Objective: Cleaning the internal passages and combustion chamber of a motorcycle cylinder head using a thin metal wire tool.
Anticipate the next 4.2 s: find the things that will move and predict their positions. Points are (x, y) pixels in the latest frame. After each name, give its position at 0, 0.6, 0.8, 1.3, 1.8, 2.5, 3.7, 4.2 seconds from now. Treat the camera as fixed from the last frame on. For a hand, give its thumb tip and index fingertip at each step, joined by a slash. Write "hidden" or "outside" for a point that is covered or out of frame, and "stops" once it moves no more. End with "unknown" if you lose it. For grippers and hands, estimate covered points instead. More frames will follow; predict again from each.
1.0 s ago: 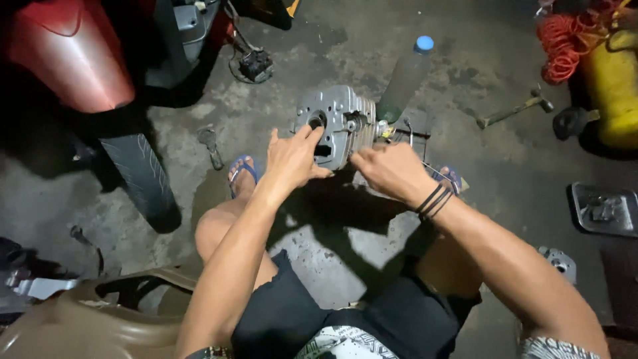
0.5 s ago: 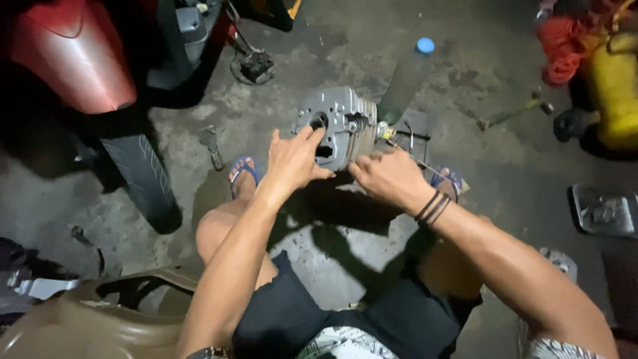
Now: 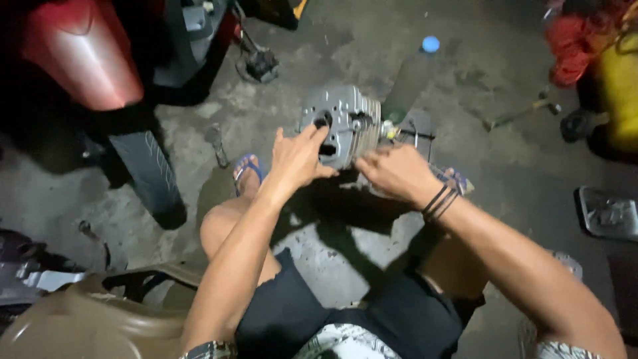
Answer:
finned silver cylinder head: (341, 126) (341, 124) (340, 125) (338, 115) (342, 142) (345, 126) stops
thin metal wire tool: hidden hidden hidden (408, 115) (389, 121) (378, 141) (363, 144) (360, 149)
left hand: (332, 173)/(327, 129) (333, 174)/(326, 128) (333, 174)/(325, 129) (310, 134)/(294, 96) (326, 137)/(313, 98) (320, 126)/(332, 77) (329, 122)/(339, 84) (328, 123)/(338, 84)
right hand: (370, 166)/(370, 167) (380, 132)/(386, 138) (405, 121)/(417, 127) (411, 124)/(415, 116) (395, 130)/(393, 131) (374, 147)/(377, 140) (362, 149)/(366, 155) (362, 160)/(363, 165)

